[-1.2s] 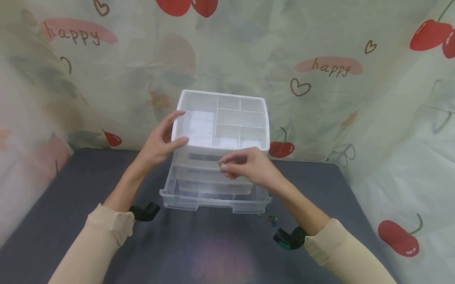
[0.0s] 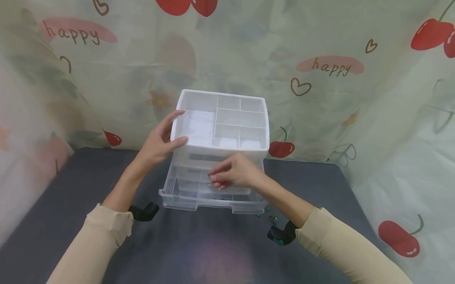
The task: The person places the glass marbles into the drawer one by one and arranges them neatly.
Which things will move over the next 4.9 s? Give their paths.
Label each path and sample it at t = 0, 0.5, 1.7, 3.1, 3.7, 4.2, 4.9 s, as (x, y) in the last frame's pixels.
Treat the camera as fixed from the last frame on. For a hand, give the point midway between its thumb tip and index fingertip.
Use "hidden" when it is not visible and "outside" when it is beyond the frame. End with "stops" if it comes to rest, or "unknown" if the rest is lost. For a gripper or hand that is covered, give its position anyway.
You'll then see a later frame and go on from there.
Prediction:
greenish clear glass marble: (210, 177) (209, 177) (214, 196) stops
right hand: (212, 178) (211, 177) (225, 167) (271, 180) (274, 192) (275, 200) (275, 208)

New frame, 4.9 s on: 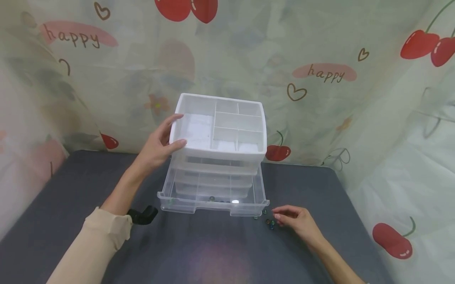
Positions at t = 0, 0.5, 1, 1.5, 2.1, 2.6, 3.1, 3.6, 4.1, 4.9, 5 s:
green glass marble: (273, 222) (273, 222) (273, 222) (271, 222) (272, 215) (271, 206) (272, 200) (276, 187) (274, 180) (258, 172) (255, 172)
right hand: (272, 210) (272, 214) (270, 218) (268, 217) (271, 210) (271, 203) (272, 197) (274, 185) (272, 180) (257, 173) (254, 173)

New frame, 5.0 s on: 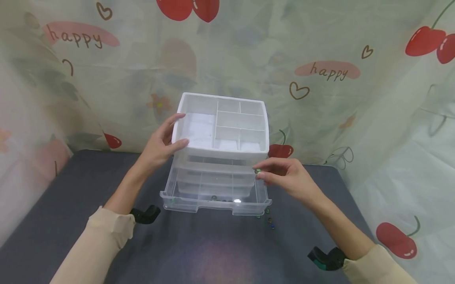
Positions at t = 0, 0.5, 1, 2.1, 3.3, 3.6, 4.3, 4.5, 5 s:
green glass marble: (257, 171) (241, 171) (229, 172) (204, 179) (202, 185) hidden hidden hidden hidden
right hand: (256, 172) (241, 173) (227, 173) (205, 178) (204, 184) (206, 180) (227, 174) (238, 171) (256, 174)

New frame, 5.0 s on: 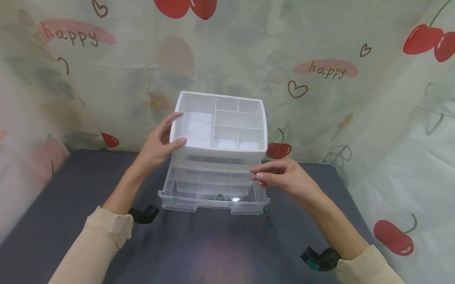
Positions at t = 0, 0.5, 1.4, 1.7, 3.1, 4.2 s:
right hand: (255, 173) (269, 179) (270, 201) (269, 207) (269, 220) (270, 216)

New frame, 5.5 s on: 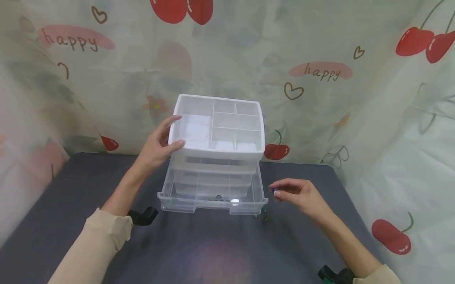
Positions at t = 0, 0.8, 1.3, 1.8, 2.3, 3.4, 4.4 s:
blue glass marble: (274, 191) (264, 178) (248, 173) (233, 171) (224, 170) (207, 175) (203, 188)
right hand: (272, 189) (263, 176) (249, 173) (235, 172) (224, 172) (208, 177) (207, 183)

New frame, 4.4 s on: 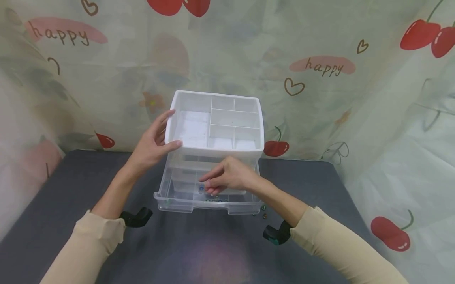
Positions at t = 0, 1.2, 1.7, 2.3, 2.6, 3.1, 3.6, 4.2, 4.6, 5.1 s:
right hand: (205, 182) (225, 171) (247, 171) (267, 175) (271, 183) (267, 195) (266, 204) (266, 208) (265, 211) (263, 213)

